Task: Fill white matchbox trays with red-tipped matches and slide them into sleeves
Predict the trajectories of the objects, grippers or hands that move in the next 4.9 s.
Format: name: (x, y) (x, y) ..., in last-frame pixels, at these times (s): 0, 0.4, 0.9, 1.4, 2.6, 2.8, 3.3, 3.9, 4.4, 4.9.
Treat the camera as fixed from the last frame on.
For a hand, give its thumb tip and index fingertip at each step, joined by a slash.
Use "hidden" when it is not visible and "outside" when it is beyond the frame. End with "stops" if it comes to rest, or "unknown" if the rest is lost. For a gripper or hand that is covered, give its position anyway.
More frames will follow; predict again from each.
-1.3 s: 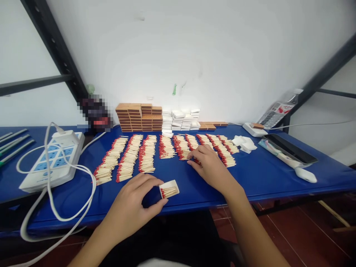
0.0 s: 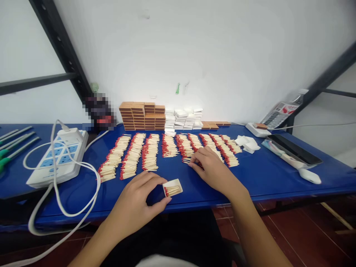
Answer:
red-tipped match: (186, 162) (183, 168) (171, 185) hidden hidden hidden hidden hidden hidden hidden
red-tipped match: hidden hidden hidden hidden (185, 167) (185, 169) (171, 185) hidden hidden hidden
red-tipped match: hidden hidden hidden hidden (185, 160) (185, 160) (186, 161) (186, 162) (175, 181) hidden
right hand: (191, 162)/(192, 166) (188, 165)/(190, 170) (176, 181)/(177, 185) (176, 181)/(178, 187) (189, 166)/(190, 168) (188, 165)/(190, 169) (175, 184)/(176, 186) (190, 161)/(192, 164) (181, 179)/(183, 182) (180, 174)/(182, 178)

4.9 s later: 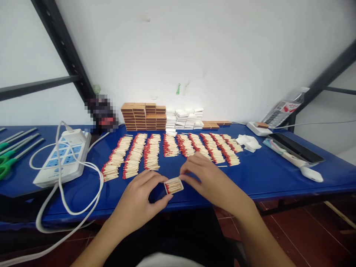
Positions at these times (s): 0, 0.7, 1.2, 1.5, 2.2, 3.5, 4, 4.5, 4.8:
red-tipped match: hidden hidden (190, 160) (184, 168) hidden hidden hidden hidden hidden
red-tipped match: hidden hidden hidden hidden hidden (188, 162) (170, 182) hidden hidden
right hand: (181, 173)/(183, 176) (195, 158)/(191, 157) (194, 158)/(193, 162) (188, 165)/(189, 169) (189, 167)/(188, 169) (193, 160)/(194, 164) (174, 181)/(174, 184) (193, 158)/(194, 161) (193, 157)/(193, 160)

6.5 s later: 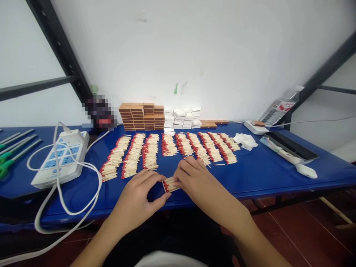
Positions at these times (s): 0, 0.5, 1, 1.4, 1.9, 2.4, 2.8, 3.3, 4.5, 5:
red-tipped match: hidden hidden hidden hidden hidden (185, 163) (185, 162) (172, 182) hidden hidden
right hand: (177, 181)/(177, 182) (175, 178)/(174, 182) (174, 178)/(173, 184) (193, 157)/(190, 160) (193, 158)/(193, 160) (190, 159)/(191, 163) (189, 160)/(190, 163) (178, 180)/(179, 185) (191, 157)/(193, 161) (190, 159)/(191, 162)

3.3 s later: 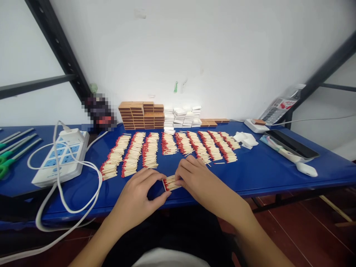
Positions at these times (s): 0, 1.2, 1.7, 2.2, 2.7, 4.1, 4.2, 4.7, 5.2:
red-tipped match: hidden (187, 158) (186, 160) (177, 176) hidden hidden hidden hidden hidden
red-tipped match: hidden hidden hidden hidden hidden (179, 169) (177, 177) (173, 180) (172, 181)
right hand: (178, 179)/(179, 183) (191, 156)/(193, 160) (190, 158)/(191, 161) (181, 173)/(183, 176) (181, 173)/(184, 177) (186, 166)/(189, 173) (183, 172)/(188, 179) (179, 180)/(184, 185) (177, 179)/(182, 184)

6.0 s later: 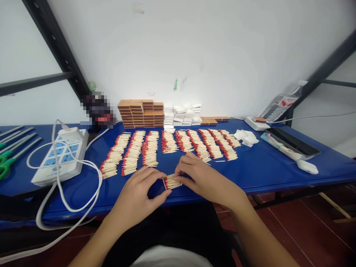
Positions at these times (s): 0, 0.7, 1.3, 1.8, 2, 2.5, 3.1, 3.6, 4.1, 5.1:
red-tipped match: hidden (186, 157) (186, 157) (185, 159) (185, 159) (173, 178) hidden hidden hidden hidden
red-tipped match: hidden hidden hidden hidden hidden hidden hidden hidden (190, 153) (178, 170)
right hand: (176, 175)/(178, 180) (190, 155)/(192, 157) (190, 153)/(189, 153) (188, 157)/(189, 158) (189, 156)/(191, 160) (178, 175)/(180, 178) (174, 175)/(176, 177) (193, 153)/(191, 152) (192, 153)/(190, 154) (182, 167)/(183, 171)

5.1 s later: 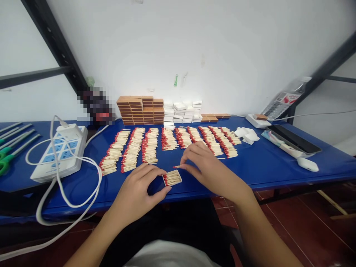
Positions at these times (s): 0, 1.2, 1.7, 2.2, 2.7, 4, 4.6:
red-tipped match: hidden hidden (188, 151) (180, 158) (170, 176) hidden hidden
right hand: (182, 164)/(183, 168) (190, 150)/(186, 148) (190, 150)/(191, 152) (182, 156)/(183, 161) (172, 176)/(173, 179) (176, 170)/(178, 172) (174, 173)/(177, 174)

